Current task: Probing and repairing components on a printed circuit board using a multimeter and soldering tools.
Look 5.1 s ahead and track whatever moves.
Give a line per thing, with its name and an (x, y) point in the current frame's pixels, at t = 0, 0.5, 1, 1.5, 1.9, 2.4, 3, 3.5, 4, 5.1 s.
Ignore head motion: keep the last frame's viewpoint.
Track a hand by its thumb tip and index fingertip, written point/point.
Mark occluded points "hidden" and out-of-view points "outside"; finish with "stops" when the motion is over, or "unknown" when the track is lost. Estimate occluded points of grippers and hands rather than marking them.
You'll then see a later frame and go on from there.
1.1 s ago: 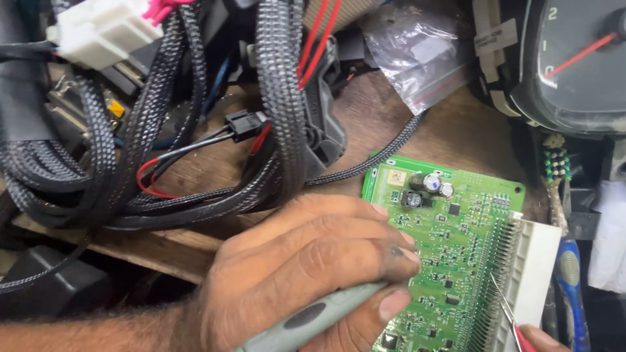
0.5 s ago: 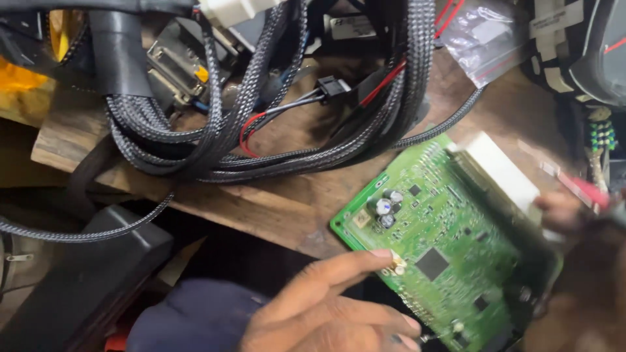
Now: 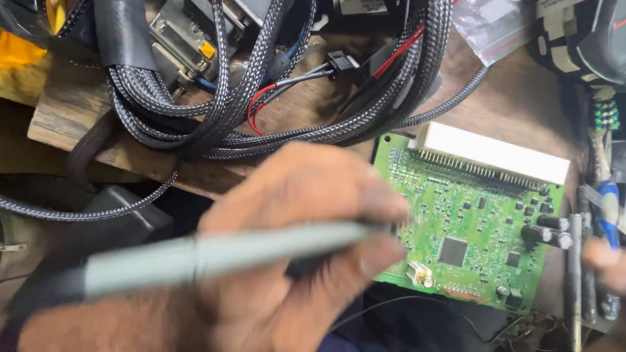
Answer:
gray pen-shaped probe with black cable: (240, 250) (413, 183) (434, 181) (414, 199) (407, 192) (412, 197) (412, 193) (435, 199) (439, 199) (428, 207)
red clip test probe: hidden (505, 314) (449, 316) (443, 310) (443, 306) (442, 304) (446, 302) (445, 302) (444, 302) (451, 299)
left hand: (402, 275)/(396, 228) (464, 223)/(455, 195) (452, 245)/(448, 194) (440, 230)/(437, 186) (442, 223)/(431, 184) (437, 224)/(433, 184) (443, 226)/(433, 190) (434, 232)/(432, 199) (436, 232)/(433, 198) (456, 235)/(447, 211)
right hand: outside/(618, 205) (512, 304)/(513, 301) (546, 284)/(545, 280) (451, 290)/(447, 286) (447, 313)/(441, 311) (481, 321)/(471, 318) (503, 313)/(489, 309) (548, 306)/(527, 299) (473, 315)/(458, 303) (487, 307)/(467, 291)

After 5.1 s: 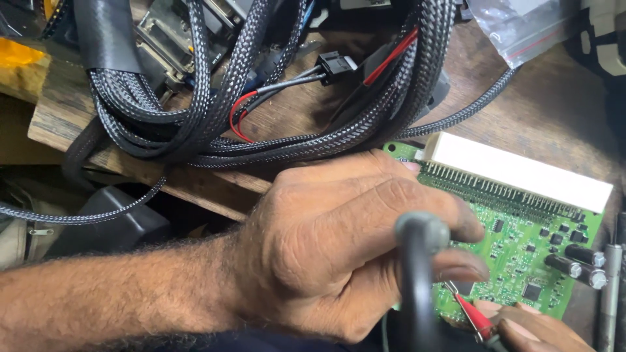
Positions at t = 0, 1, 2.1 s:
gray pen-shaped probe with black cable: (424, 235) (413, 274) (421, 302)
red clip test probe: (473, 315) (469, 320) (453, 322)
left hand: (460, 277)/(448, 243) (463, 286)/(461, 228) (460, 283)/(482, 236)
right hand: (515, 328)/(492, 308) (501, 322)/(485, 311) (487, 326)/(472, 315)

